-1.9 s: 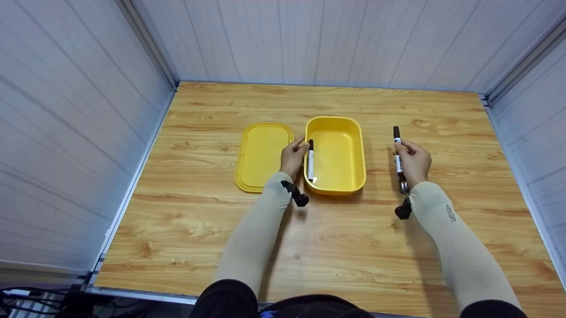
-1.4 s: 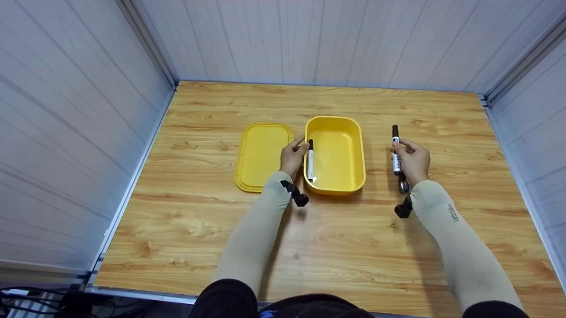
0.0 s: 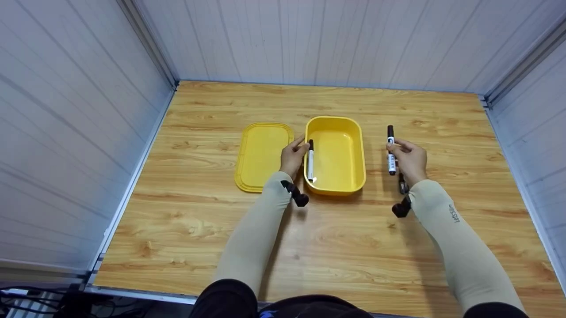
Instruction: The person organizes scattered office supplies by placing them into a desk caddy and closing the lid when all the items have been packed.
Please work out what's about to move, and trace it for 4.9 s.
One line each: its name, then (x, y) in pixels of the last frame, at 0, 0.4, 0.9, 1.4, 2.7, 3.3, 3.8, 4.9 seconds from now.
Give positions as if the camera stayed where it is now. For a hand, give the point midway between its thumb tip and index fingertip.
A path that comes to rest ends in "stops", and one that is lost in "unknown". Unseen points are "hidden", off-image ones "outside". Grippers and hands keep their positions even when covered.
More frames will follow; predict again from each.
white marker with black cap: (391, 150) (389, 150) (387, 150) (386, 150) (376, 150) (373, 150) (367, 149) (352, 148)
right hand: (387, 139) (384, 140) (382, 139) (381, 139) (371, 140) (367, 139) (361, 138) (348, 138)

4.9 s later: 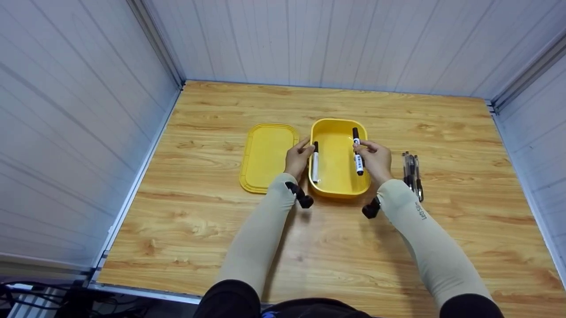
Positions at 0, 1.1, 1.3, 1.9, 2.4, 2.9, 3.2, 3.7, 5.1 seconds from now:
white marker with black cap: (357, 151) (348, 150) (347, 151) (342, 155) (340, 155) (338, 157) (336, 158) (332, 161) (327, 163)
right hand: (353, 141) (343, 140) (342, 141) (337, 145) (334, 146) (332, 148) (330, 149) (326, 152) (323, 155)

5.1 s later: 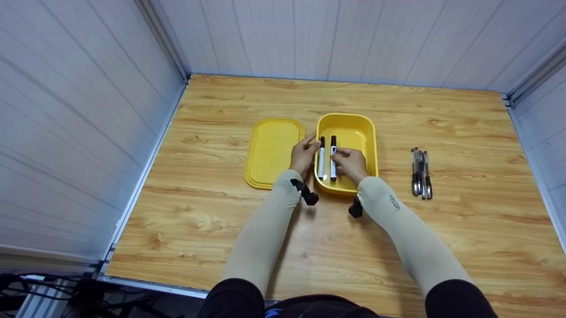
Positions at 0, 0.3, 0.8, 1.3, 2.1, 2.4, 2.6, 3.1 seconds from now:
right hand: (329, 151) (327, 152) (326, 153) (325, 153) (325, 152) (326, 147) (329, 144) (340, 138)

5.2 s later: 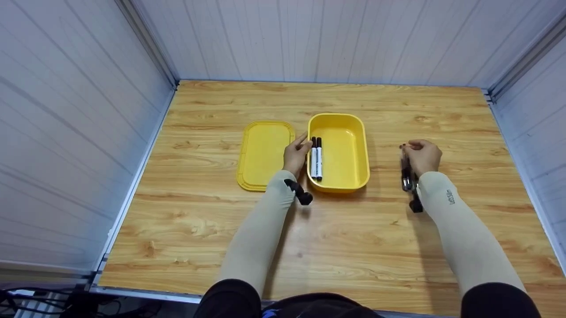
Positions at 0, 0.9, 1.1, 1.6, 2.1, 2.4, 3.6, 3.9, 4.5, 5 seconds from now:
clear pen with black cap: (403, 168) (403, 168) (401, 168) (400, 167) (399, 165) (398, 161) (395, 147) (392, 146) (385, 143) (379, 143)
right hand: (403, 143) (397, 153) (395, 154) (395, 159) (395, 149) (393, 144) (391, 131) (389, 130) (383, 126) (377, 125)

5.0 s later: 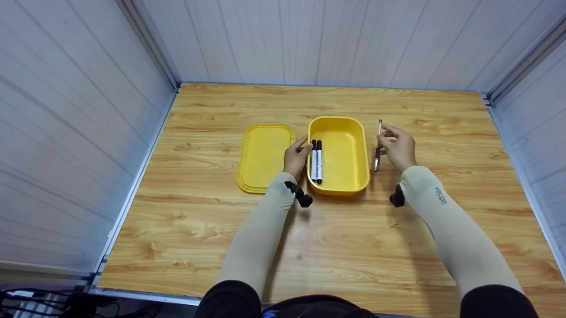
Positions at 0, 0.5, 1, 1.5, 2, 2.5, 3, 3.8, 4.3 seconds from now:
clear pen with black cap: (378, 146) (374, 148) (370, 149) (367, 149) (363, 151) (360, 152) (355, 152) (346, 152) (343, 152)
right hand: (377, 129) (372, 131) (368, 134) (365, 135) (360, 136) (357, 137) (351, 137) (342, 137) (339, 136)

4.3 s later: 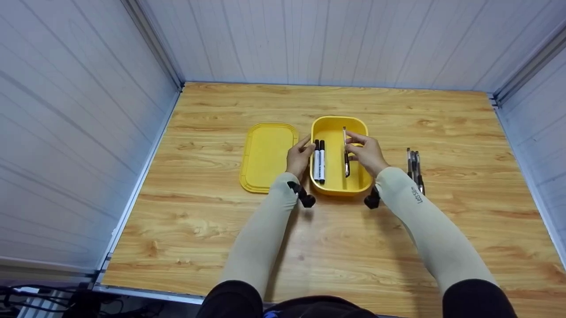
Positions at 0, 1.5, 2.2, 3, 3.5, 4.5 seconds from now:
clear pen with black cap: (346, 152) (332, 162) (331, 164) stops
right hand: (342, 137) (328, 148) (327, 154) (325, 156) (322, 157) (422, 137)

